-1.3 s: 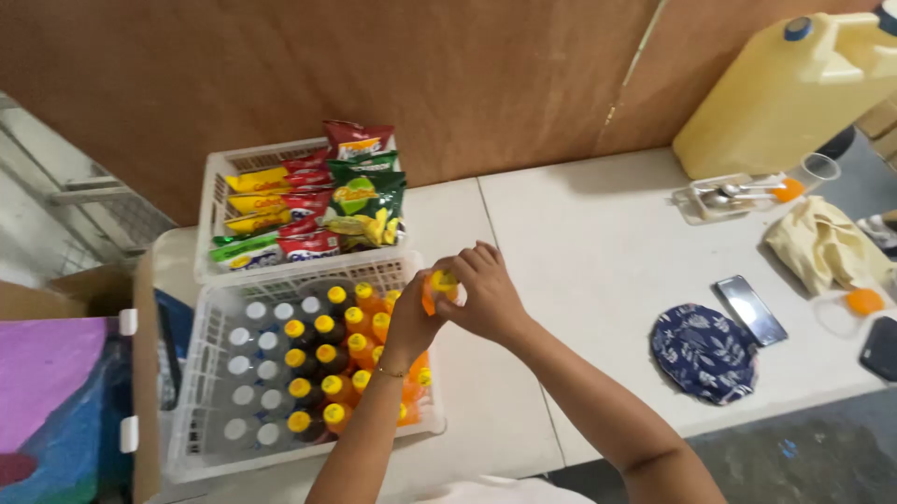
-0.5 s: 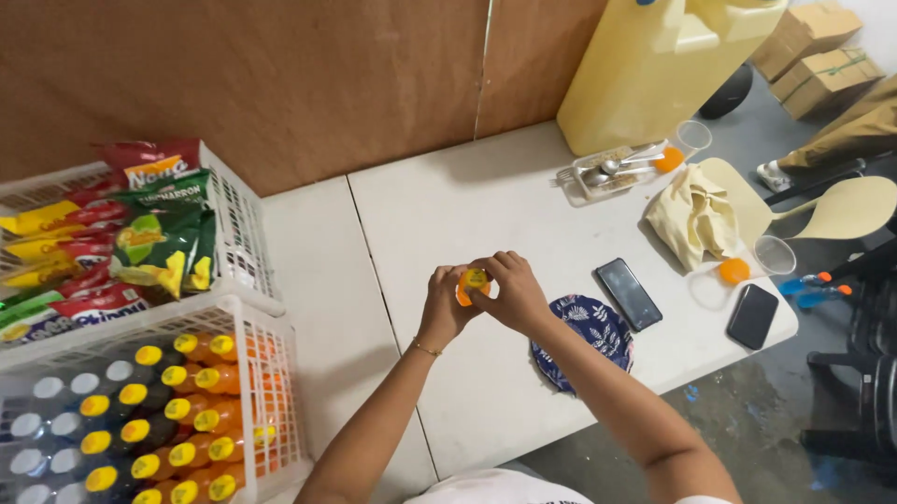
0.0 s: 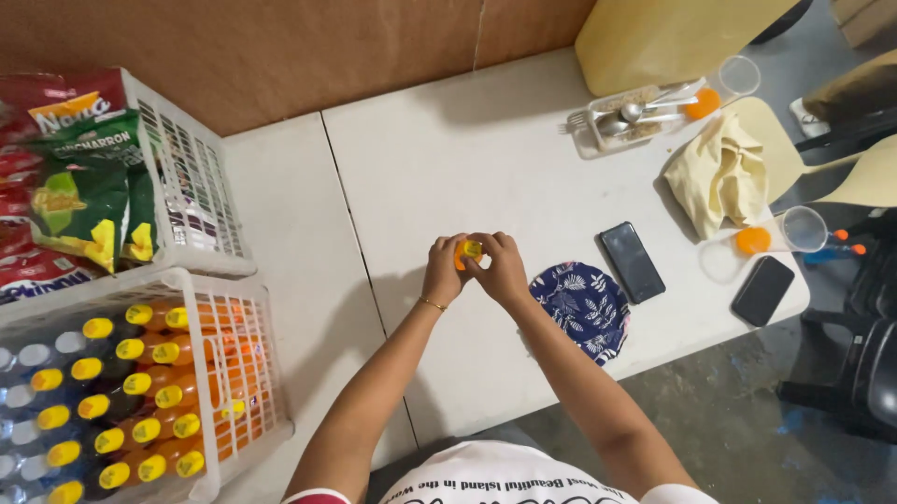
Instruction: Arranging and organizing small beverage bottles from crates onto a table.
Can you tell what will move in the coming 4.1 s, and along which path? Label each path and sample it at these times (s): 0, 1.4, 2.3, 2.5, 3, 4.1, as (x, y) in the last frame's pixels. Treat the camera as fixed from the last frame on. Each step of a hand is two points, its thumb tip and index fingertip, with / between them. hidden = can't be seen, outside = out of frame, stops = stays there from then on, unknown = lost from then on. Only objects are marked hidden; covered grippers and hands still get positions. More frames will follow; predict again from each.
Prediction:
orange soda bottle with yellow cap: (467, 255) (471, 280) stops
orange soda bottle with yellow cap: (163, 385) (163, 385) (196, 409) (186, 422) (146, 444) (385, 376)
left hand: (476, 272)/(466, 237) (258, 345)/(232, 325) (172, 433)/(179, 424) (157, 452)/(167, 433) (112, 490)/(117, 463) (390, 393)/(376, 349)
right hand: (467, 262)/(470, 239) (253, 367)/(244, 328) (193, 435)/(184, 426) (189, 428)/(178, 419) (160, 444)/(149, 427) (378, 405)/(385, 341)

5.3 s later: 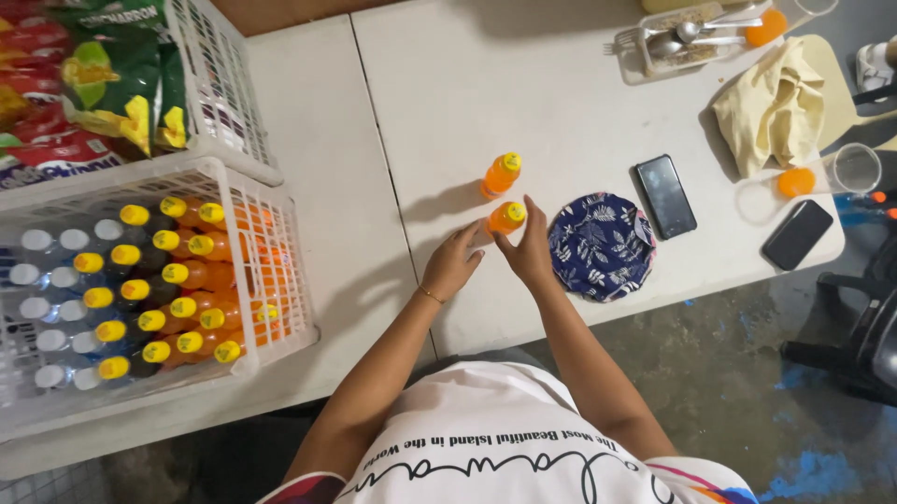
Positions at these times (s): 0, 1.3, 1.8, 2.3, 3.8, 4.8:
orange soda bottle with yellow cap: (505, 218) (497, 242) stops
orange soda bottle with yellow cap: (203, 305) (203, 305) (226, 317) (157, 329) (459, 219) (451, 235)
left hand: (480, 255)/(480, 222) (112, 353)/(102, 342) (190, 352)/(193, 313) (161, 354)/(142, 305) (458, 236)/(464, 205) (173, 291)/(122, 270)
right hand: (493, 234)/(526, 194) (227, 323)/(208, 287) (260, 323)/(253, 301) (165, 351)/(151, 313) (459, 237)/(467, 205) (219, 302)/(191, 265)

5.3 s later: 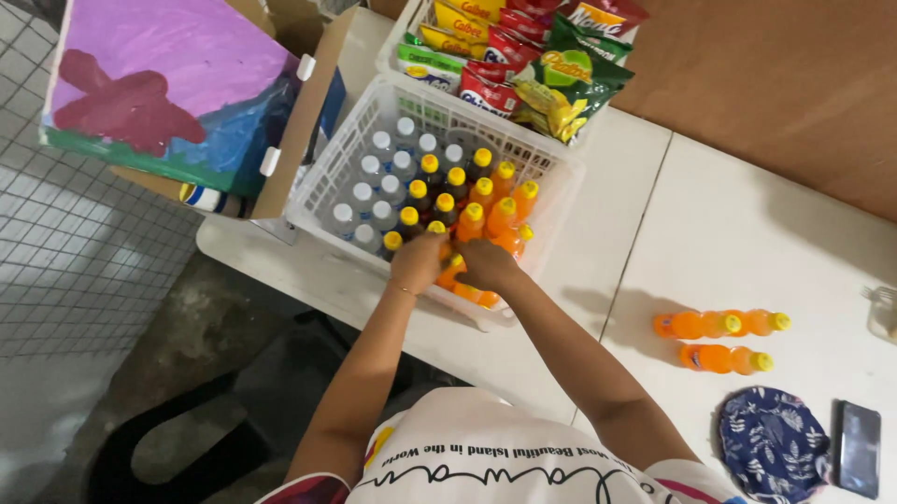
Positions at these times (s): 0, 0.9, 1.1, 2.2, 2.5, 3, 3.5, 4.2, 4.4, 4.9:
orange soda bottle with yellow cap: (454, 269) (536, 240) (606, 255) (664, 358) (671, 357) (681, 370) stops
orange soda bottle with yellow cap: (445, 275) (445, 275) (445, 275) (445, 275) (445, 275) (445, 275) (445, 275) (451, 280) (452, 278) (503, 252)
left hand: (438, 256)/(450, 239) (551, 272)/(556, 223) (626, 286)/(644, 236) (683, 379)/(698, 349) (699, 382)/(711, 340) (618, 334)/(619, 312) (513, 288)/(518, 273) (439, 274)/(444, 265) (435, 278)/(441, 270) (509, 274)/(521, 232)
right hand: (461, 278)/(458, 248) (552, 261)/(561, 209) (637, 283)/(659, 246) (700, 374)/(713, 356) (709, 373)/(725, 359) (630, 330)/(634, 317) (523, 276)/(516, 266) (448, 292)/(457, 276) (446, 291)/(461, 279) (515, 266)/(529, 240)

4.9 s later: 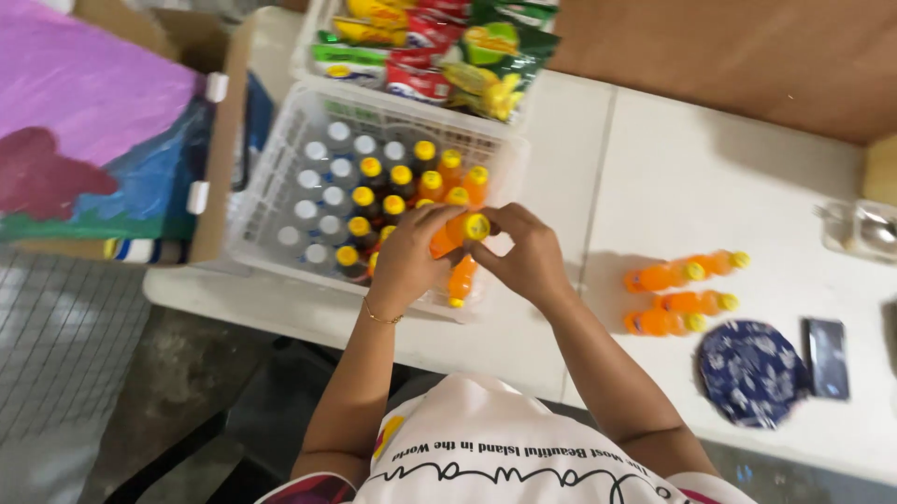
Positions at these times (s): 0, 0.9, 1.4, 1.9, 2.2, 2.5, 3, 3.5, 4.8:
orange soda bottle with yellow cap: (457, 232) (707, 354) (705, 338) (710, 328) (692, 341) stops
orange soda bottle with yellow cap: (384, 261) (384, 261) (384, 261) (384, 261) (384, 261) (384, 261) (388, 259) (391, 256) (668, 289)
left hand: (465, 255)/(468, 209) (720, 375)/(734, 342) (733, 383)/(737, 336) (732, 382)/(735, 340) (712, 366)/(721, 336) (617, 311)/(629, 279) (415, 253)/(405, 232) (374, 252)/(373, 253) (665, 315)/(680, 271)
right hand: (469, 245)/(479, 216) (730, 365)/(748, 352) (724, 351)/(739, 339) (747, 344)/(760, 324) (763, 308)/(774, 293) (643, 266)/(645, 254) (442, 238)/(436, 216) (393, 269)/(385, 244) (674, 304)/(696, 281)

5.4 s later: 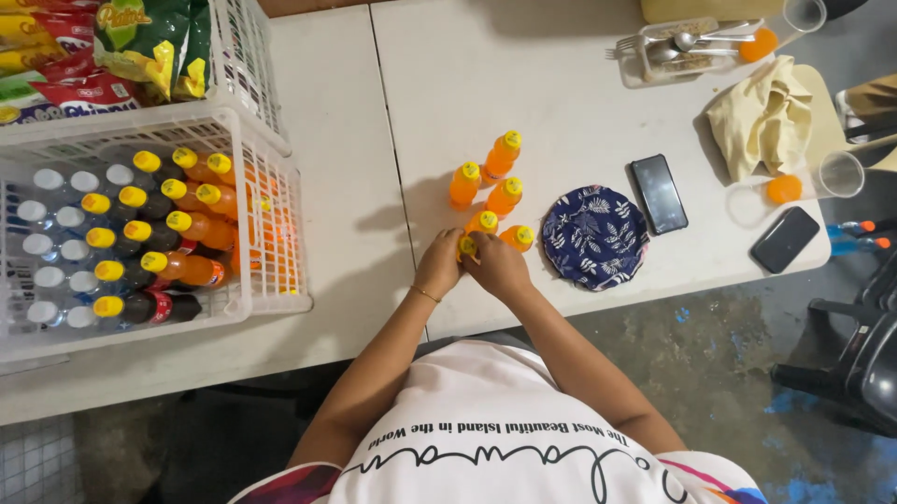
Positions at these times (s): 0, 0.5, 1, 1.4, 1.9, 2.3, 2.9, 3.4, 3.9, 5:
orange soda bottle with yellow cap: (467, 248) (461, 248) (441, 280) stops
orange soda bottle with yellow cap: (185, 269) (185, 269) (185, 269) (189, 268) (194, 266) (131, 285) (373, 212) (559, 191) (541, 210) (501, 225)
orange soda bottle with yellow cap: (202, 230) (202, 230) (202, 230) (202, 230) (202, 230) (202, 230) (202, 230) (202, 230) (202, 230) (193, 214)
left hand: (460, 266)/(464, 233) (456, 270)/(450, 232) (256, 258)/(231, 230) (173, 275)/(150, 257) (204, 283)/(193, 266) (145, 293)/(126, 274) (396, 220)/(372, 162) (545, 198)/(569, 175) (528, 220)/(541, 205) (180, 225)/(139, 199)
right hand: (463, 260)/(474, 237) (461, 260)/(470, 227) (294, 260)/(279, 226) (206, 286)/(192, 256) (194, 274)/(193, 263) (133, 275)/(111, 271) (395, 213)/(395, 166) (554, 196)/(567, 167) (534, 215)/(538, 190) (155, 230)/(138, 196)

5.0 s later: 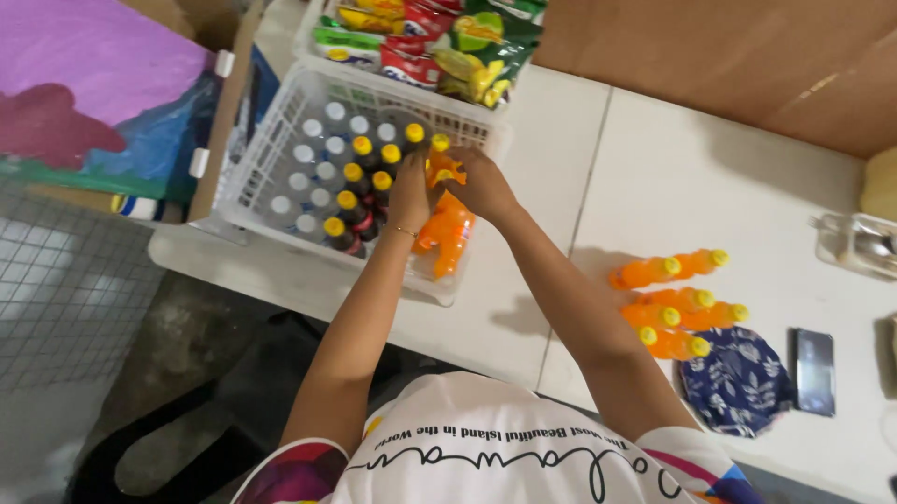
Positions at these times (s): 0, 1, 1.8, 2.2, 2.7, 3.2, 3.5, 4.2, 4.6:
orange soda bottle with yellow cap: (442, 179) (418, 178) (639, 251) (618, 269) (604, 273) (612, 283) stops
orange soda bottle with yellow cap: (457, 189) (457, 189) (457, 189) (457, 189) (457, 189) (457, 189) (433, 191) (432, 193) (452, 145)
left hand: (443, 185)/(428, 152) (422, 199)/(411, 155) (653, 268)/(674, 234) (624, 279)/(645, 255) (616, 284)/(629, 258) (500, 201)/(509, 176) (415, 197)/(419, 172) (437, 211)/(425, 184) (457, 161)/(447, 122)
right hand: (448, 183)/(450, 152) (418, 186)/(425, 162) (663, 263)/(682, 241) (629, 277)/(642, 264) (618, 282)/(629, 270) (529, 219)/(529, 196) (437, 197)/(433, 172) (435, 191)/(439, 172) (459, 149)/(468, 119)

